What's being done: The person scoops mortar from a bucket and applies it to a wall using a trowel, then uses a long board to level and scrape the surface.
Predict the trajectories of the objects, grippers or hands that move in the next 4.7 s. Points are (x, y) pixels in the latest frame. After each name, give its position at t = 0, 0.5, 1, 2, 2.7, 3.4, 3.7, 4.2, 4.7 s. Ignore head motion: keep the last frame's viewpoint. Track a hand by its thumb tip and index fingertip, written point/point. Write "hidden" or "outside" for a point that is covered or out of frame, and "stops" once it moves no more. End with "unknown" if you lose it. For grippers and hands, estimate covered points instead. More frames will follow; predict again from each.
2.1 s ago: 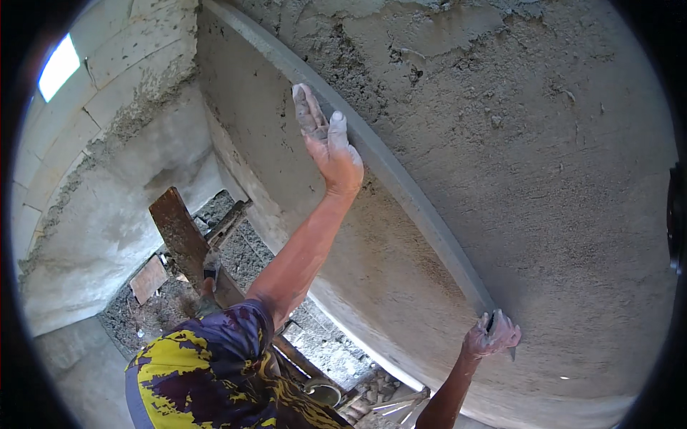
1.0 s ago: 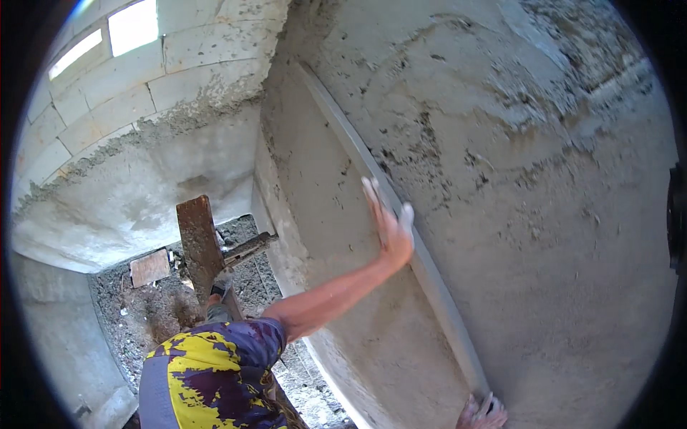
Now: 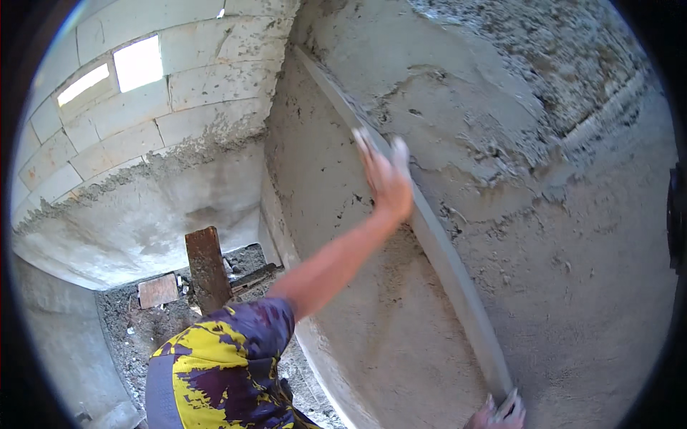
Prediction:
long grey screed board: (421, 214) (437, 236) (448, 245) (475, 216) (497, 206) (479, 218) (474, 224) (479, 253) (493, 219)
left hand: (396, 137)/(358, 127) (425, 170)/(384, 151) (440, 170)/(393, 148) (413, 94)/(375, 94) (401, 54)/(363, 54) (433, 102)/(390, 86) (458, 131)/(420, 98) (460, 152)/(426, 121) (452, 102)/(409, 80)
right hand: (493, 391)/(514, 387) (500, 404)/(520, 405) (506, 405)/(529, 402) (525, 376)/(554, 368) (537, 346)/(570, 336) (526, 373)/(556, 367) (522, 392)/(550, 392) (512, 402)/(537, 403) (533, 381)/(560, 380)

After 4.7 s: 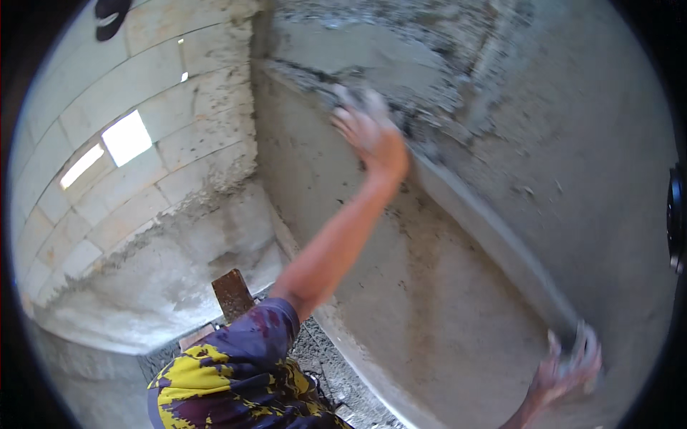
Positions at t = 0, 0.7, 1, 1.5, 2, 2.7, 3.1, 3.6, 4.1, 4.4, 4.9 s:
long grey screed board: (438, 182) (431, 187) (435, 119) (437, 156) (440, 174) (434, 134) (444, 141) (437, 87) (465, 92) (506, 146) (520, 152)
left hand: (369, 92)/(333, 87) (376, 93)/(340, 87) (316, 33)/(298, 43) (347, 54)/(320, 55) (382, 72)/(344, 66) (371, 33)/(333, 36) (392, 42)/(348, 40) outside/(316, 4) outside (466, 15)/(396, 4) (598, 292)/(597, 228)
right hand: (551, 336)/(582, 327) (551, 341)/(579, 329) (571, 261)/(605, 238) (563, 313)/(594, 301) (550, 334)/(582, 329) (558, 309)/(591, 302) (566, 312)/(595, 306) (572, 263)/(611, 256) (584, 285)/(619, 280) (579, 344)/(607, 341) (547, 402)/(564, 405)

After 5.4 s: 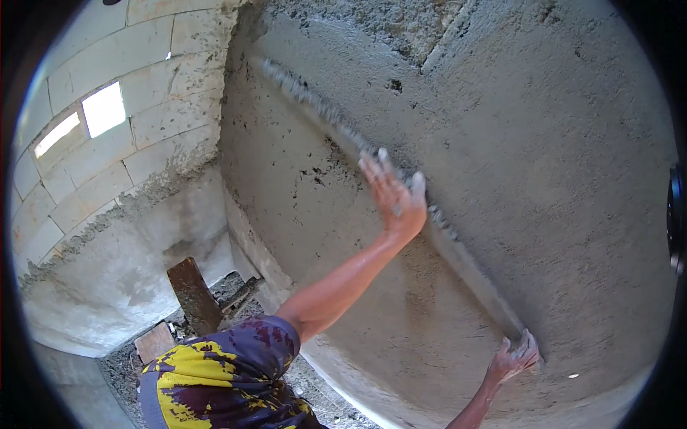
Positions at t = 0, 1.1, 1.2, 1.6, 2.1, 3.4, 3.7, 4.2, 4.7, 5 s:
long grey screed board: (421, 212) (361, 249) (362, 265) (322, 335) (325, 337) (273, 326) (283, 280) (314, 207) (311, 144) (295, 175)
left hand: (420, 177)/(383, 150) (331, 215)/(308, 218) (316, 239)/(306, 242) (281, 316)/(288, 320) (223, 320)/(215, 322) (235, 311)/(247, 312) (263, 248)/(265, 258) (293, 175)/(281, 175) (285, 93)/(269, 91) (274, 145)/(263, 145)
right hand: (508, 338)/(527, 332) (487, 312)/(503, 298) (479, 315)/(493, 296) (389, 360)/(393, 344) (361, 362)/(374, 361) (371, 402)/(379, 391) (386, 379)/(396, 364) (402, 313)/(417, 311) (376, 267)/(393, 265) (377, 279)/(391, 276)

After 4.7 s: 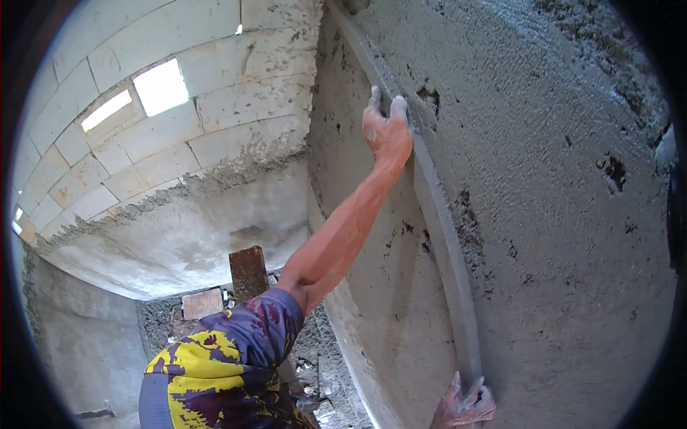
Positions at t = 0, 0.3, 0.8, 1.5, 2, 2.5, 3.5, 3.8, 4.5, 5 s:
long grey screed board: (429, 191) (396, 222) (434, 181) (464, 161) (442, 167) (384, 237) (395, 214) (370, 253) (378, 278) (433, 213)
left hand: (396, 96)/(372, 88) (373, 164)/(358, 159) (403, 95)/(377, 86) (434, 83)/(402, 72) (401, 84)/(375, 79) (363, 191)/(350, 187) (377, 174)/(361, 166) (355, 215)/(346, 211) (359, 239)/(350, 235) (414, 145)/(389, 128)
right hand: (461, 373)/(480, 378) (455, 382)/(472, 385) (464, 375)/(484, 384) (483, 391)/(505, 398) (481, 377)/(515, 382) (457, 383)/(481, 383) (444, 381)/(463, 388) (434, 380)/(453, 385) (435, 389)/(450, 397) (452, 394)/(467, 404)

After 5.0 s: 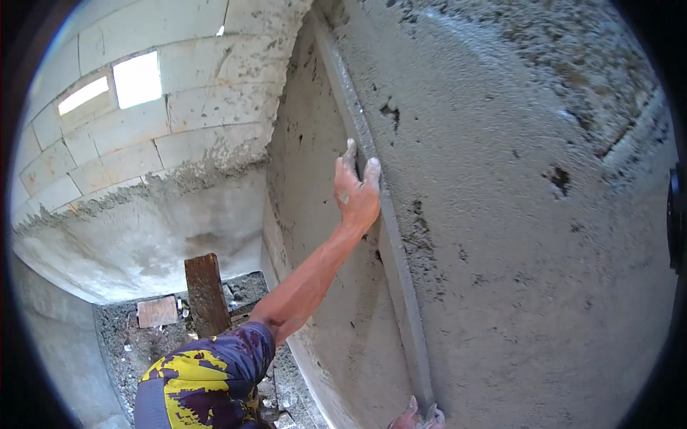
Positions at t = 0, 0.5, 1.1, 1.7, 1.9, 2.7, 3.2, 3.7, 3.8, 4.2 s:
long grey screed board: (386, 223) (478, 246) (497, 213) (375, 192) (373, 189) (321, 257) (299, 262) (299, 299) (309, 320) (314, 305)
left hand: (373, 158)/(351, 141) (493, 235)/(461, 188) (524, 284)/(499, 227) (356, 126)/(333, 117) (352, 130)/(331, 120) (309, 223)/(299, 215) (295, 247)/(287, 241) (294, 287)/(289, 284) (299, 300)/(295, 298) (312, 299)/(306, 294)
right hand: (412, 398)/(429, 407) outside outside (425, 373)/(453, 386) (419, 375)/(447, 389) (392, 382)/(406, 389) (398, 374)/(410, 379) (403, 367)/(415, 369) (405, 368)/(417, 370) (416, 376)/(429, 378)

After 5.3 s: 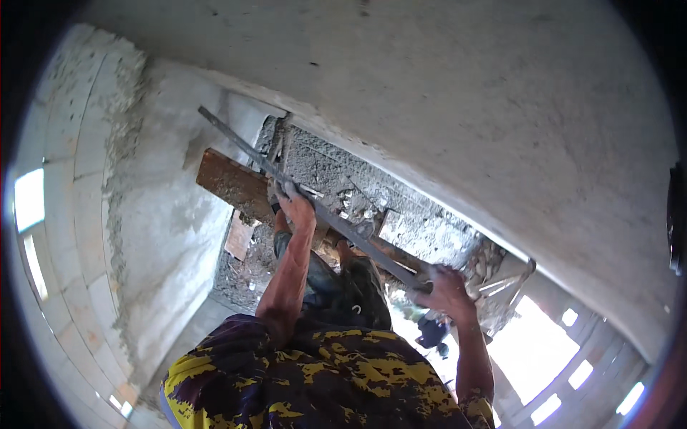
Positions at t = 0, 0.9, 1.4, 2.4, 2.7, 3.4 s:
long grey screed board: (326, 214) (421, 265) (466, 231) (483, 211) (486, 225) (363, 246)
left hand: (287, 180)/(280, 173) (203, 224)/(205, 226) (221, 205)/(217, 204) (206, 215)/(205, 217) (188, 230)/(183, 230) (357, 241)/(360, 215)
right hand: (412, 291)/(426, 262) (448, 303)/(455, 298) (498, 266)/(503, 261) (524, 259)/(527, 233) (529, 270)/(533, 252) (497, 351)/(505, 300)

